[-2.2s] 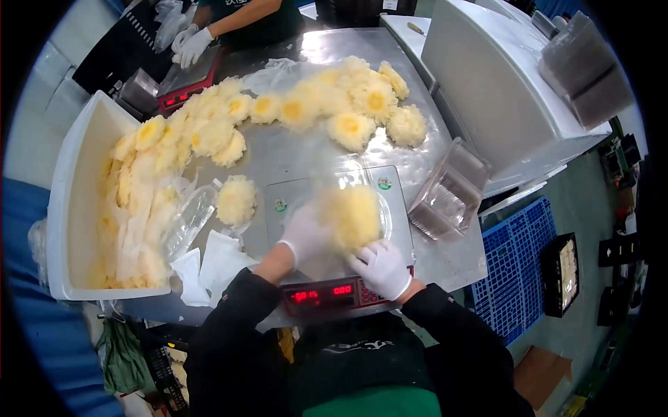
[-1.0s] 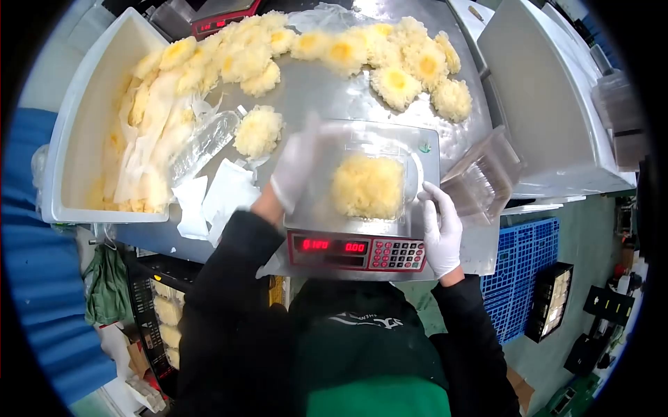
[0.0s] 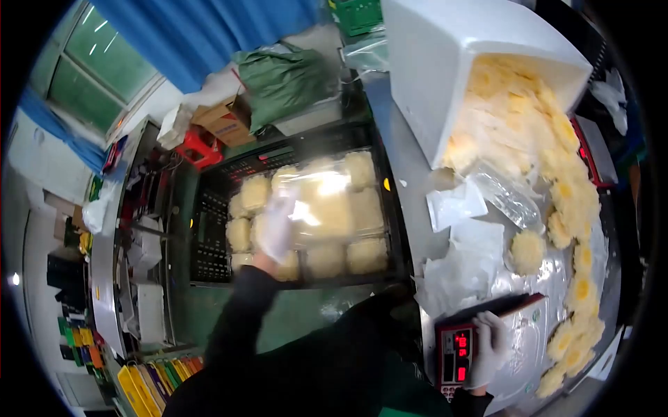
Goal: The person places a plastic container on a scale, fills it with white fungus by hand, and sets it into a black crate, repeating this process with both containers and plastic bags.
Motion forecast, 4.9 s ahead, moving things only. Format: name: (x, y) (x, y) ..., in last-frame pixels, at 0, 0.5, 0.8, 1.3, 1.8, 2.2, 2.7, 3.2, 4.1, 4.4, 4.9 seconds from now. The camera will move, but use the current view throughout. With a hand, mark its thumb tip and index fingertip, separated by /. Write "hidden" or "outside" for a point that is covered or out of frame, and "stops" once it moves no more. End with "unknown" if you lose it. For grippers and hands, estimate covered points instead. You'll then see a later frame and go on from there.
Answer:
white fungus head: (324, 211) (253, 232) hidden hidden hidden hidden hidden hidden (252, 229) stops
clear plastic clamshell container: (324, 208) (253, 232) hidden hidden hidden hidden hidden hidden (252, 229) stops
white fungus head: (561, 229) (561, 229) (561, 229) (561, 229) (572, 224) (582, 295) (518, 383) (517, 378) (525, 345) (517, 288) (234, 184)
clear plastic clamshell container: hidden hidden hidden outside outside (546, 379) (525, 379) (522, 378) (525, 347) (519, 288) (234, 184)
left hand: (297, 200)/(299, 194) (238, 216)/(244, 218) (240, 197)/(223, 198) (548, 222)/(552, 213) (564, 236)/(571, 229) (583, 288)/(589, 285) (523, 371)/(528, 371) (561, 329)/(555, 323) (508, 341)/(509, 337) (478, 288)/(479, 279) (230, 190)/(213, 185)
right hand: (484, 327)/(490, 316) (525, 413)/(529, 413) outside outside outside (513, 412)/(526, 403) (492, 390)/(499, 388) outside (502, 378)/(507, 375) (503, 327)/(513, 323) (426, 272)/(424, 259)

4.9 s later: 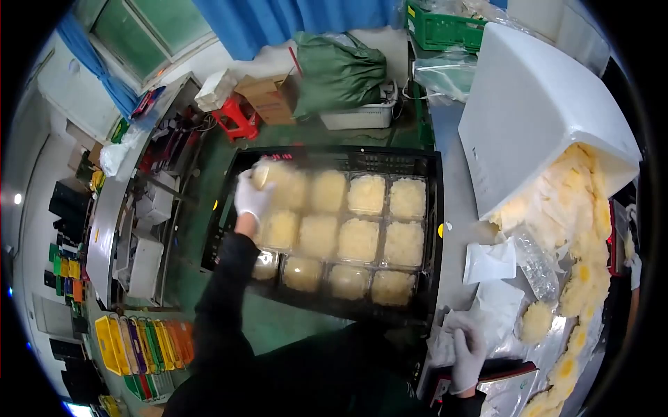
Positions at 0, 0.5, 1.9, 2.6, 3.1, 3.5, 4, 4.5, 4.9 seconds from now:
white fungus head: (574, 297) (574, 297) (570, 310) (557, 331) (555, 383) outside outside outside outside
left hand: (268, 184)/(251, 173) (250, 196)/(248, 188) (563, 316)/(576, 305) (554, 332)/(563, 323) (558, 376)/(561, 372) outside (549, 388)/(553, 377) (481, 416)/(488, 408) (497, 410)/(504, 403)
right hand: (456, 333)/(458, 321) outside unknown

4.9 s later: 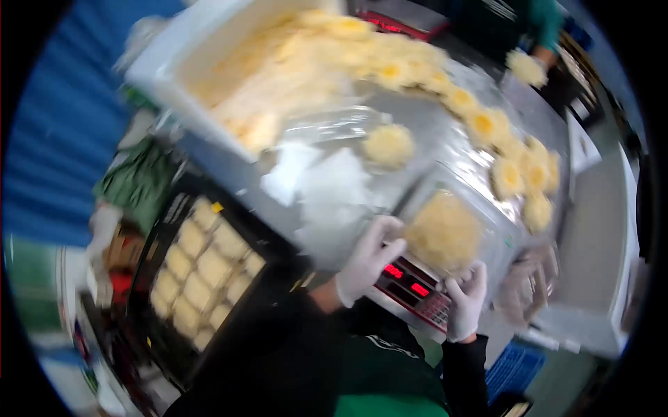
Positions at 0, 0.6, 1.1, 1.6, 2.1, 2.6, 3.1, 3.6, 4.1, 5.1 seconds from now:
white fungus head: (444, 231) (170, 329) stops
clear plastic clamshell container: (444, 231) (170, 329) stops
white fungus head: (388, 147) (388, 147) (388, 147) (388, 147) (396, 145) (420, 139) (471, 236) (468, 246) (468, 246) (256, 210)
clear plastic clamshell container: hidden hidden hidden (525, 286) (548, 274) (471, 235) (478, 228) (473, 242) (472, 241) (258, 210)
left hand: (401, 243)/(401, 230) (152, 325)/(151, 328) (186, 336)/(183, 331) (337, 157)/(339, 137) (390, 140)/(393, 132) (412, 137)/(420, 132) (458, 262)/(468, 256) (441, 116)/(445, 115) (478, 157)/(483, 175) (224, 240)/(222, 226)
right hand: (449, 279)/(462, 268) (375, 227)/(371, 226) (539, 272)/(542, 268) (520, 313)/(520, 312) (562, 298)/(559, 297) (457, 283)/(458, 270) (449, 280)/(450, 273) (515, 318)/(521, 312) (469, 297)/(476, 286) (531, 286)/(531, 277)

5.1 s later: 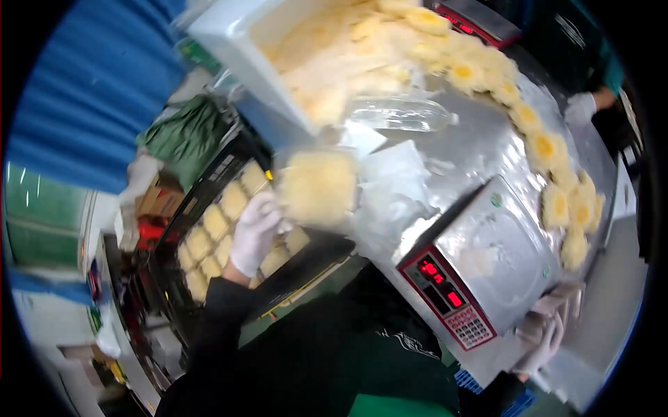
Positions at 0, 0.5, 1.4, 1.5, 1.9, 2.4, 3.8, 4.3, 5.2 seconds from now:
white fungus head: (317, 188) (287, 244) hidden hidden hidden hidden hidden (290, 236) (290, 236)
clear plastic clamshell container: (317, 188) (287, 244) hidden hidden hidden hidden hidden (290, 236) (290, 236)
white fungus head: (555, 206) (555, 206) (555, 206) (555, 206) (562, 201) (517, 275) (511, 268) (248, 248) hidden
clear plastic clamshell container: hidden hidden (584, 319) (568, 316) (531, 282) (528, 269) (516, 268) (245, 248) hidden
left hand: (278, 213)/(279, 198) (269, 268)/(272, 271) (540, 201)/(550, 194) (545, 214)/(556, 214) (573, 197)/(576, 194) (526, 266)/(541, 258) (481, 267)/(485, 258) (235, 280)/(232, 275) (377, 70)/(373, 57)
right hand: (554, 322)/(556, 314) (547, 339)/(548, 341) (567, 355)/(570, 352) (536, 350)/(546, 342) (494, 323)/(507, 314) (500, 305)/(504, 298) (510, 308)/(521, 309) (436, 259)/(430, 247) (537, 332)/(540, 331)

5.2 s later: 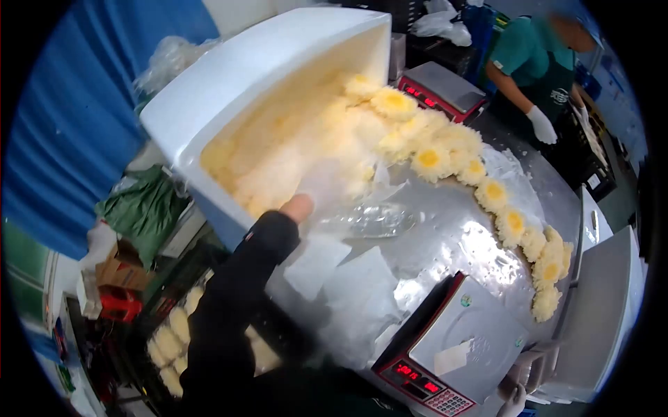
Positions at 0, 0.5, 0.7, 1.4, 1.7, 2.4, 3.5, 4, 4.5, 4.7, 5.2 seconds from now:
white fungus head: hidden hidden (321, 94) (489, 365) (497, 364) (497, 364) (219, 370) (211, 392) hidden hidden hidden
clear plastic clamshell container: hidden (534, 366) (552, 364) (498, 352) (497, 355) (493, 353) (221, 368) (211, 391) hidden hidden hidden
left hand: (344, 184)/(339, 165) (328, 120)/(324, 114) (319, 105)/(321, 103) (477, 359)/(483, 353) (495, 342)/(512, 326) (525, 305)/(518, 324) (216, 396)/(209, 386) (200, 401)/(197, 395) (317, 144)/(313, 138) (295, 122)/(288, 118) (349, 97)/(371, 92)
right hand: (516, 388)/(519, 385) (528, 389)/(527, 391) (559, 386)/(555, 386) (462, 392)/(466, 385) (477, 397)/(483, 392) (461, 381)/(469, 373) (528, 369)/(530, 364) (526, 372)/(528, 372) (555, 380)/(550, 380) (564, 388)/(564, 384) (466, 371)/(473, 361)

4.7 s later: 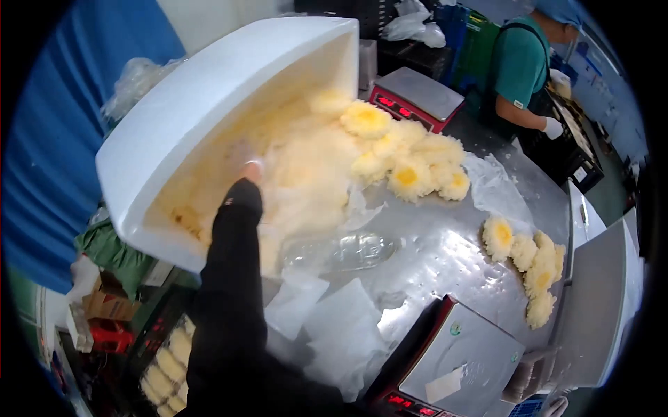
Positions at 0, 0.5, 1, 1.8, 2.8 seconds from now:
white fungus head: hidden (329, 143) (474, 377) (481, 357) (435, 266)
clear plastic clamshell container: hidden (487, 369) (478, 366) (474, 374) (474, 368)
left hand: (259, 149)/(252, 144) (308, 127)/(335, 116) (468, 378)/(478, 357) (472, 339)/(478, 327) (424, 282)/(440, 268)
right hand: (563, 398)/(563, 393) (460, 397)/(466, 388) (455, 402)/(461, 402) (455, 407)/(460, 406) (457, 403)/(463, 400)

